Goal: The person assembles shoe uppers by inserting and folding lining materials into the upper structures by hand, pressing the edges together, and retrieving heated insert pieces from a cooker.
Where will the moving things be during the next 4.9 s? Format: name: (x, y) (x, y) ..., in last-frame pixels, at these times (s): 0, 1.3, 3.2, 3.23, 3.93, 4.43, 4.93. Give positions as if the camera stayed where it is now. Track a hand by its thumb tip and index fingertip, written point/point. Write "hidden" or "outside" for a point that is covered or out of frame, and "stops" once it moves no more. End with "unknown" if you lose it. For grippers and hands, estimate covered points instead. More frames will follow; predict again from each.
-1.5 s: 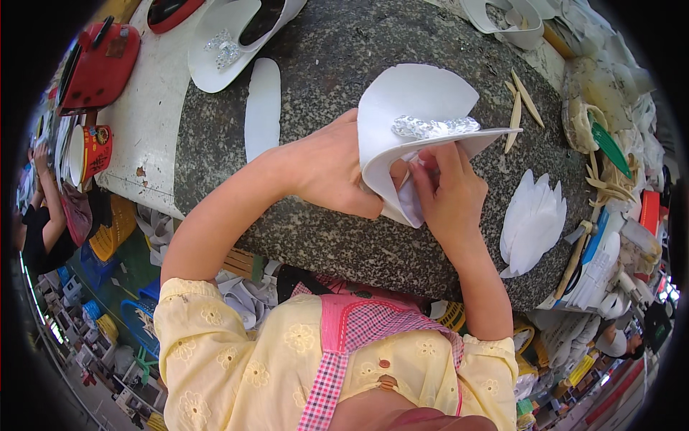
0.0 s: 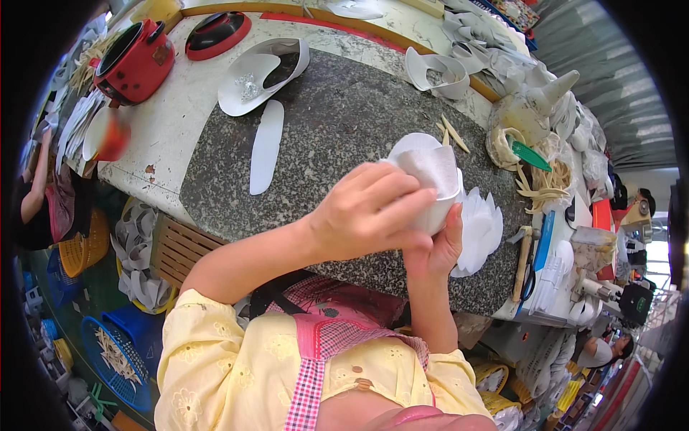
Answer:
white shoe upper with rhinestone bow: (428, 181) (416, 183) (398, 188) (400, 187) (404, 193) (413, 199) (405, 205)
left hand: (424, 239)/(428, 194) (370, 217)/(378, 209) (374, 225)/(384, 208) (379, 228)/(388, 209) (374, 231)/(377, 219) (370, 231)/(383, 220) (393, 227)/(393, 221)
right hand: (460, 208)/(439, 175) (422, 208)/(423, 177) (418, 215)/(422, 188) (419, 215)/(424, 187) (425, 215)/(429, 191) (440, 224)/(421, 194) (418, 228)/(433, 204)

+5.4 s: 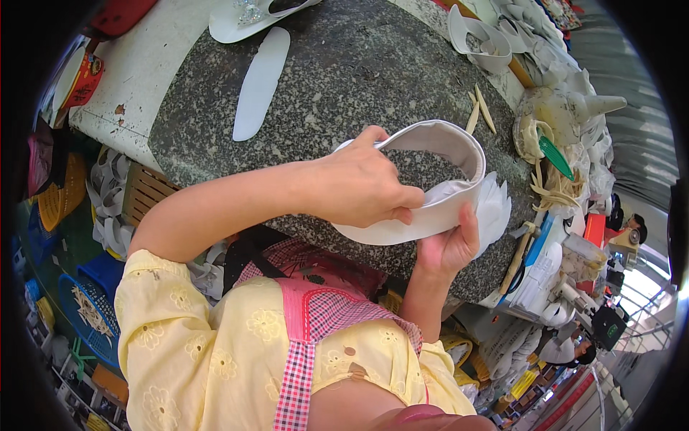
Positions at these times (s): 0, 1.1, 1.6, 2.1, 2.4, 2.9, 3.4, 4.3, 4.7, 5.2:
white shoe upper with rhinestone bow: (420, 185) (428, 196) (426, 199) (447, 175) (450, 177) (440, 186) (418, 240) (411, 169) (412, 173) (408, 176)
left hand: (396, 215)/(395, 205) (466, 166)/(456, 165) (466, 172)/(456, 168) (437, 215)/(448, 187) (434, 204)/(443, 180) (434, 205)/(436, 190) (413, 232)/(418, 223) (358, 198)/(381, 192) (357, 211)/(379, 200) (358, 199)/(380, 188)
right hand: (464, 206)/(467, 176) (468, 217)/(459, 165) (465, 223)/(453, 164) (474, 221)/(476, 179) (471, 212)/(484, 184) (466, 214)/(480, 186) (465, 269)/(483, 239) (403, 211)/(406, 194) (404, 225)/(406, 198) (405, 227)/(410, 194)

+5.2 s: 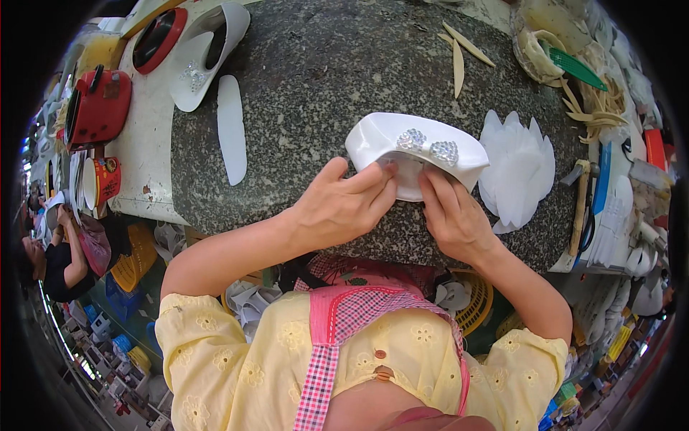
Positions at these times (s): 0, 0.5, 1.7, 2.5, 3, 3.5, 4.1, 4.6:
white shoe upper with rhinestone bow: (416, 153) (424, 145) (363, 98) (368, 106) (359, 111) (364, 110) (374, 112) (373, 128)
left hand: (368, 197)/(386, 178) (375, 194)/(389, 180) (310, 174)/(330, 141) (345, 184)/(366, 148) (358, 154)/(357, 147) (345, 180)/(358, 152) (311, 159)/(346, 143) (340, 186)/(349, 162)
right hand: (435, 208)/(426, 172) (433, 200)/(429, 161) (409, 157)/(397, 139) (408, 169)/(383, 139) (376, 176)/(379, 144) (388, 171)/(374, 148) (414, 178)/(398, 158) (374, 193)/(370, 170)

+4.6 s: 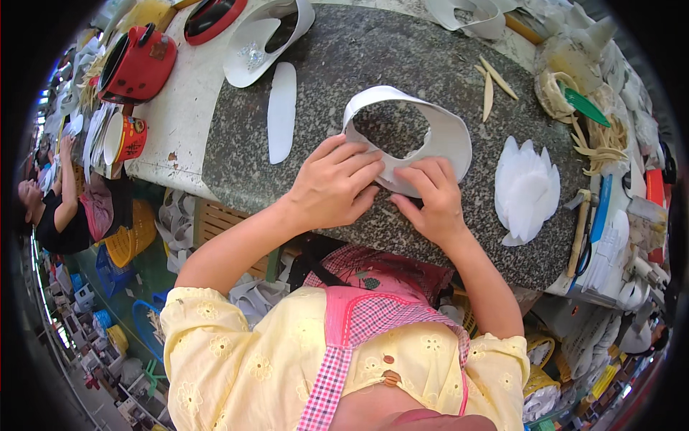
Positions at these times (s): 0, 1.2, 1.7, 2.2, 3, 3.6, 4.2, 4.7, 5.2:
white shoe upper with rhinestone bow: (407, 138) (399, 140) (399, 153) (397, 151) (427, 157) (396, 98) (399, 123) (389, 119) (397, 116)
left hand: (370, 186)/(382, 164) (364, 161)/(374, 155) (355, 187)/(371, 169) (337, 195)/(364, 173) (387, 114)/(401, 113) (416, 165)/(436, 129) (376, 166)/(393, 151) (371, 161)/(380, 150) (388, 158)/(404, 138)
right hand: (399, 197)/(400, 174) (387, 212)/(381, 173) (392, 215)/(387, 187) (428, 216)/(420, 190) (484, 168)/(461, 135) (418, 155)/(416, 148) (424, 179)/(413, 165) (416, 177)/(407, 161) (417, 172)/(407, 153)

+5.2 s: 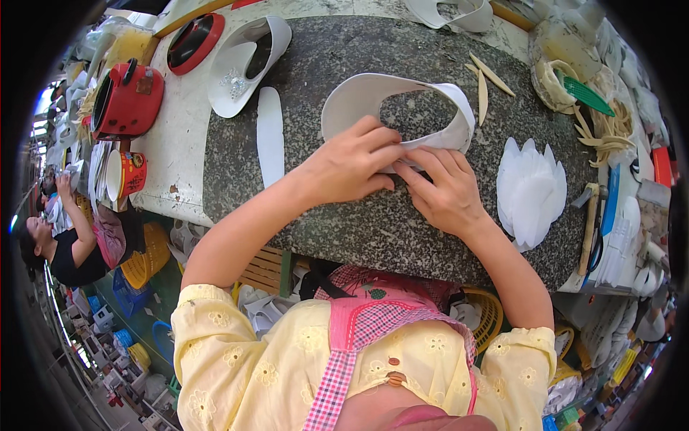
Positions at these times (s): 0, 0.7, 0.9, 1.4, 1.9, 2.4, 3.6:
white shoe upper with rhinestone bow: (397, 119) (397, 131) (397, 133) (399, 142) (404, 135) (433, 132) (470, 344)
white shoe upper with rhinestone bow: (248, 65) (248, 65) (248, 65) (248, 65) (248, 65) (248, 65) outside
left hand: (386, 173)/(401, 151) (390, 155)/(390, 152) (393, 153)/(392, 148) (384, 178)/(390, 170) (346, 195)/(366, 167) (400, 161)/(392, 149) (223, 11)/(216, 5)
right hand: (418, 184)/(405, 166) (422, 184)/(413, 165) (422, 184)/(415, 160) (425, 187)/(422, 171) (432, 180)/(419, 157) (444, 158)/(451, 149) (491, 355)/(512, 350)

